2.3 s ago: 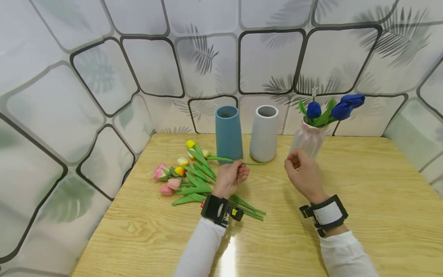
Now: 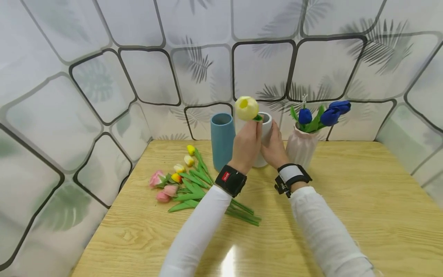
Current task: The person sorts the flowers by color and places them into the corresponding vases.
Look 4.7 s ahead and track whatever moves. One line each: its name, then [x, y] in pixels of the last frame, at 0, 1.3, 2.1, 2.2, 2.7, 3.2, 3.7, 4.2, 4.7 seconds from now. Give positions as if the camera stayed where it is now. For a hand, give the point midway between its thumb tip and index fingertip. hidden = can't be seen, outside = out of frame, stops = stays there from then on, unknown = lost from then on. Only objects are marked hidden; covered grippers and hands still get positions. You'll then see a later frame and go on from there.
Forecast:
pale yellow tulip: [249, 112] [275, 113] [274, 101] [272, 104] [268, 108] stops
left hand: [261, 121] [260, 119] [262, 122] [261, 124] [259, 137] [243, 156] [225, 159] [215, 165] [216, 183]
right hand: [264, 130] [265, 132] [261, 131] [262, 131] [264, 132] [263, 132] [267, 146] [260, 158] [253, 164]

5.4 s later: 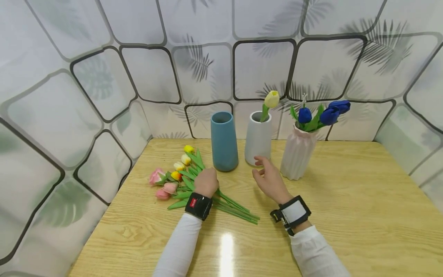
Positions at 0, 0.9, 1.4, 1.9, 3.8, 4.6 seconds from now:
bright yellow tulip: [201, 165] [211, 164] [212, 158] [214, 147] hidden [258, 101]
left hand: [214, 180] [218, 180] [222, 173] [228, 167] unknown
right hand: [253, 163] [253, 165] [253, 165] [254, 165] [265, 131] [265, 132]

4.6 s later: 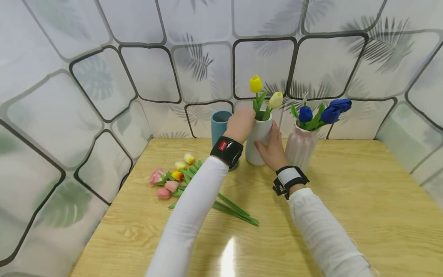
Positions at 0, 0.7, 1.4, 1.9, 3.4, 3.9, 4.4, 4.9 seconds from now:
cream tulip with yellow base: [192, 174] [192, 174] [192, 174] [192, 174] [192, 174] [200, 180] [204, 179] [208, 175]
left hand: [253, 120] [251, 126] [248, 136] [237, 156] [217, 188] [222, 190] [228, 188] [233, 179]
right hand: [265, 131] [265, 131] [266, 131] [267, 141] [261, 157] stops

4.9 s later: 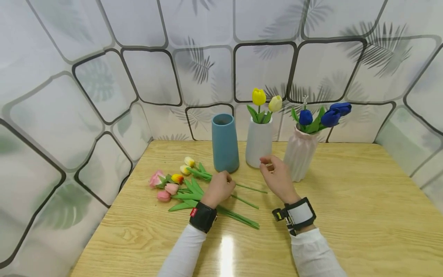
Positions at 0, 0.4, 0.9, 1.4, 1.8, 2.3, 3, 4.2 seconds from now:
cream tulip with yellow base: [210, 177] [213, 171] [215, 176] [217, 177] [218, 176] [221, 172] [223, 165] [230, 183]
left hand: [233, 181] [235, 171] [233, 175] [237, 176] [239, 175] [244, 175] [247, 170] [250, 151]
right hand: [260, 162] [262, 161] [260, 161] [266, 155] [266, 157] [269, 156] [270, 157] [268, 141]

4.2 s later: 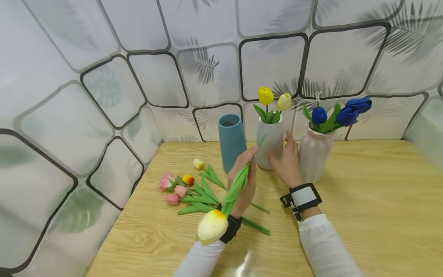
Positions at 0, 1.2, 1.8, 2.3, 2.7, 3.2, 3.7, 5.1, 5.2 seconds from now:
cream tulip with yellow base: [234, 190] [266, 109] [274, 92] [270, 100] [267, 106] stops
left hand: [256, 155] [271, 116] [271, 116] [270, 120] [268, 122] [265, 131] [261, 141] [223, 157] [219, 158]

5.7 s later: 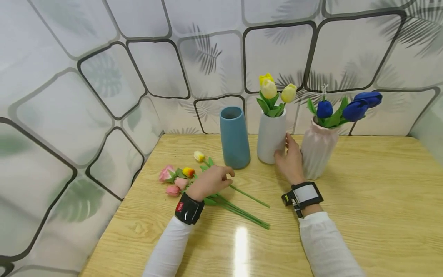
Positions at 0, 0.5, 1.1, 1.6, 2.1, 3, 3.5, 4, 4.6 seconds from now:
cream tulip with orange base: [212, 167] [222, 175] [224, 176] [236, 173] [234, 175] [233, 173] [232, 172] [234, 166] [226, 157]
left hand: [233, 178] [238, 188] [245, 180] [247, 174] [251, 180] [246, 172] [247, 169] [248, 164] [249, 157]

